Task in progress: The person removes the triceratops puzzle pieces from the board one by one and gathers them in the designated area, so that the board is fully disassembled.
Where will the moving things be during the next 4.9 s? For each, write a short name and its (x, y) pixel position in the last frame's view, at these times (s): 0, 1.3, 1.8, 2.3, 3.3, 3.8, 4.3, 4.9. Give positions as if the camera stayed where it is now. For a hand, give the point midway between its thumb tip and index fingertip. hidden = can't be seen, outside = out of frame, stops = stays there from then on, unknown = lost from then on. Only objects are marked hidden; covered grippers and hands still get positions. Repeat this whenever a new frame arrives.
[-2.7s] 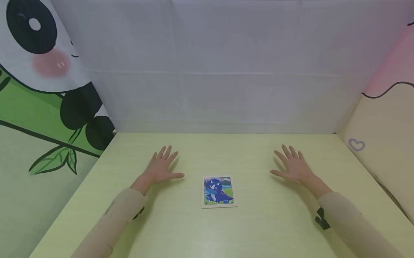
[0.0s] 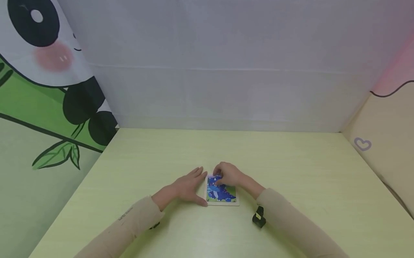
blue corner puzzle piece with purple sky: (212, 179) (213, 179) (214, 179) (225, 174) (247, 176) stops
right hand: (209, 179) (208, 179) (209, 179) (220, 174) (244, 176) stops

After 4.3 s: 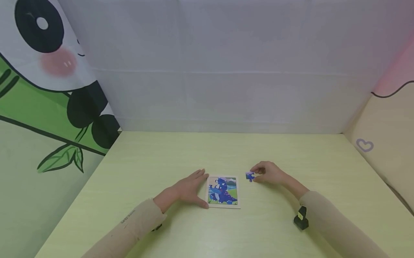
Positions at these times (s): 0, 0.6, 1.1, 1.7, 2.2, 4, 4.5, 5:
blue and white edge puzzle piece: (223, 181) (223, 181) (223, 181) (223, 181) (223, 181) (224, 181) (228, 177) (244, 174)
right hand: (246, 175) (245, 175) (227, 176) (219, 181) (219, 181) (219, 180) (225, 177) (241, 175)

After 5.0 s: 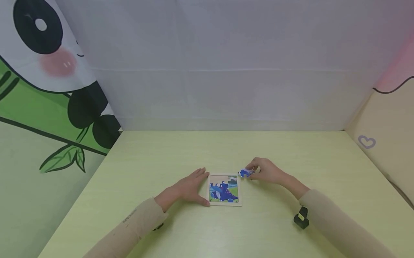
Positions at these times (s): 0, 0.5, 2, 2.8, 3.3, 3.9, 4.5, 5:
blue and white edge puzzle piece: (245, 173) (261, 173) (262, 177) stops
right hand: (241, 173) (257, 173) (259, 176) (239, 174) (226, 180) stops

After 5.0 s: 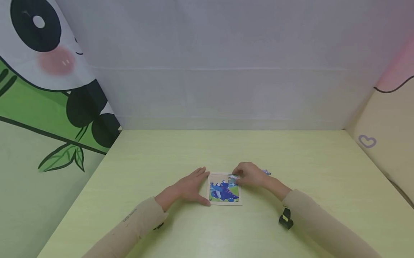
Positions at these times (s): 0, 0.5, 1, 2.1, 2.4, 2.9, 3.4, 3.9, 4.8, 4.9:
corner puzzle piece with mountain and cloud: (233, 179) (233, 179) (242, 178) (277, 175) stops
right hand: (228, 178) (228, 178) (237, 177) (271, 173) (272, 173) (272, 173) (271, 173) (260, 169) (211, 184) (211, 185)

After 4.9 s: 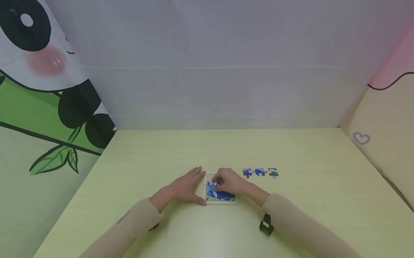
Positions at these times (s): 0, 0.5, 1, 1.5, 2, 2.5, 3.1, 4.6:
light blue edge puzzle piece: (212, 186) (212, 186) (211, 186) (211, 186) (211, 187) (218, 181) (247, 180) (250, 182)
right hand: (207, 185) (208, 186) (207, 186) (206, 187) (207, 186) (213, 182) (242, 179) (245, 182)

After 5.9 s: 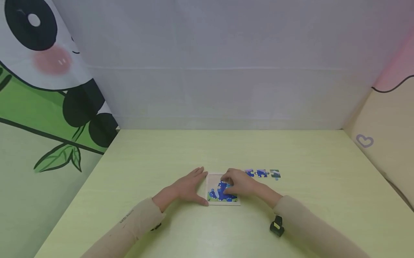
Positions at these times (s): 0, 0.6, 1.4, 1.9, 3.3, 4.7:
dark blue puzzle piece: (223, 186) (223, 186) (222, 186) (224, 186) (265, 185) (265, 185)
right hand: (216, 185) (216, 186) (215, 185) (217, 185) (260, 183) (259, 182)

